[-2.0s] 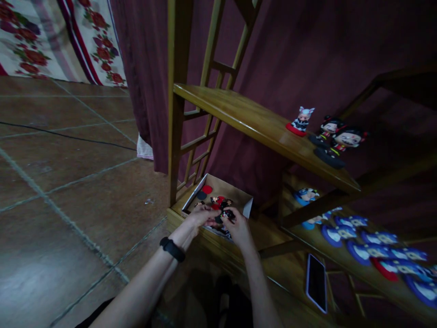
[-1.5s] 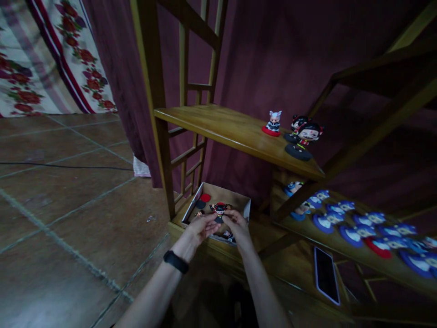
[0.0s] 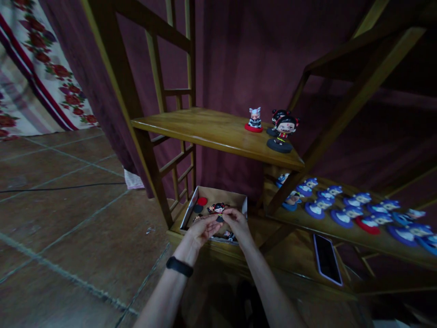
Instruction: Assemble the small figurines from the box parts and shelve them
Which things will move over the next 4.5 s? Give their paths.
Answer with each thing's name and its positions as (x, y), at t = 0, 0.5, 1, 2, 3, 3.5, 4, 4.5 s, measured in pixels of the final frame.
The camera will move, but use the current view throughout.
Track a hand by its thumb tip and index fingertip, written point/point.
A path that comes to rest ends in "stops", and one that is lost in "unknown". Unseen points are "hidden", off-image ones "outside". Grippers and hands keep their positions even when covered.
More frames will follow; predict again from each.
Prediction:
left hand: (219, 216)/(218, 217) (221, 218)/(218, 213) (220, 215)/(219, 209) (216, 216)/(213, 214) (216, 210)/(217, 203) (217, 216)/(215, 211) (217, 215)/(216, 213) (218, 215)/(218, 214)

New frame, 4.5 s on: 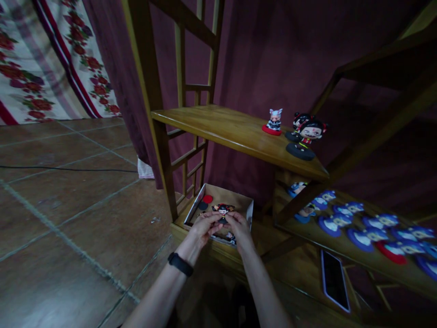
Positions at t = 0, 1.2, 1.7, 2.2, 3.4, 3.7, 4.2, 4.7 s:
right hand: (226, 215)/(224, 216) (224, 219)/(225, 214) (227, 216)/(228, 215) (227, 213)/(224, 211) (227, 214)/(226, 212) (228, 214)/(228, 215) (229, 215)/(229, 216) (233, 211)/(231, 207)

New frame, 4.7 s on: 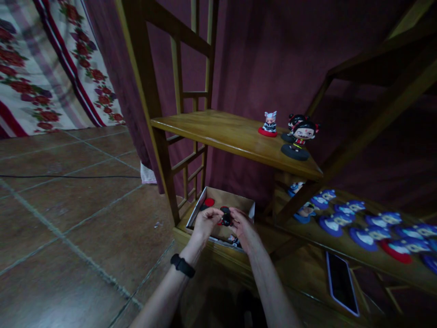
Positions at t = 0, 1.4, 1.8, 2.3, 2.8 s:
black-haired figurine on dark round base: (225, 216) (224, 208) (224, 207) (226, 209) (219, 220)
left hand: (224, 217)/(223, 215) (224, 216)/(223, 211) (227, 218)/(224, 210) (229, 220)/(222, 212) (225, 229)/(215, 218)
right hand: (234, 213)/(231, 210) (228, 217)/(229, 212) (230, 214)/(230, 210) (234, 213)/(232, 210) (234, 229)/(230, 226)

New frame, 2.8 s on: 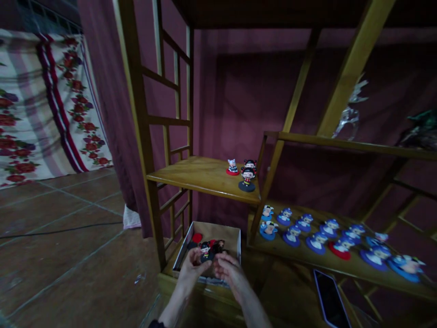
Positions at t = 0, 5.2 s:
black-haired figurine on dark round base: (206, 252) (183, 159)
left hand: (211, 261)/(202, 252) (197, 245)/(196, 242)
right hand: (220, 259)/(217, 258) (228, 284)/(221, 303)

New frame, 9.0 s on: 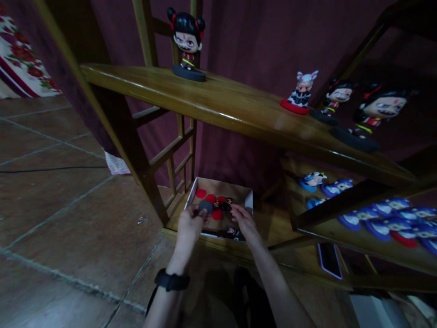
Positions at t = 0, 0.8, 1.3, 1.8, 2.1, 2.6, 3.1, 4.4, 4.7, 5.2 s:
black-haired figurine with hair buns: (227, 208) (234, 207) (237, 210) (235, 213) (233, 214) (232, 216) (232, 217) (223, 208) (227, 209) (228, 210)
dark round figurine base: (220, 217) (199, 207) (218, 212) (225, 215) (225, 216) (223, 218) stops
right hand: (235, 211)/(231, 207) (238, 205)/(234, 202) (237, 212)/(236, 204) (234, 216)/(232, 207) (234, 218)/(229, 208) (231, 220)/(226, 210) (230, 222)/(226, 213) (231, 217)/(229, 213) (230, 217)/(229, 215) (229, 219)/(228, 217)

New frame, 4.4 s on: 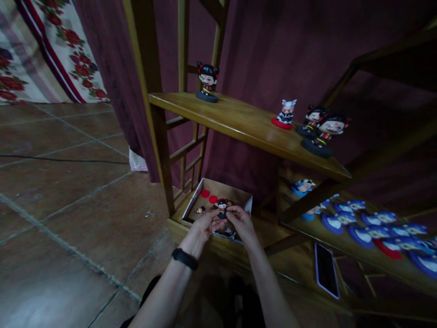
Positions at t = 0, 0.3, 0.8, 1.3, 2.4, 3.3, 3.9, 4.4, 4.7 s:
dark round figurine base: (223, 216) (224, 216) (224, 217) (224, 209) (232, 203) (234, 205) (229, 214) (227, 214) (225, 215)
left hand: (222, 209)/(222, 211) (226, 209)/(225, 211) (227, 210)/(227, 212) (224, 206)/(223, 201) (228, 209)/(226, 204) (231, 210)/(227, 204) (230, 210)/(227, 207) (226, 210)/(221, 203) (225, 211)/(220, 204)
right hand: (228, 212)/(227, 210) (227, 212)/(226, 211) (226, 214)/(225, 212) (231, 209)/(231, 202) (234, 210)/(236, 199) (235, 210)/(235, 202) (232, 211)/(234, 204) (230, 212)/(234, 207) (227, 212)/(232, 207)

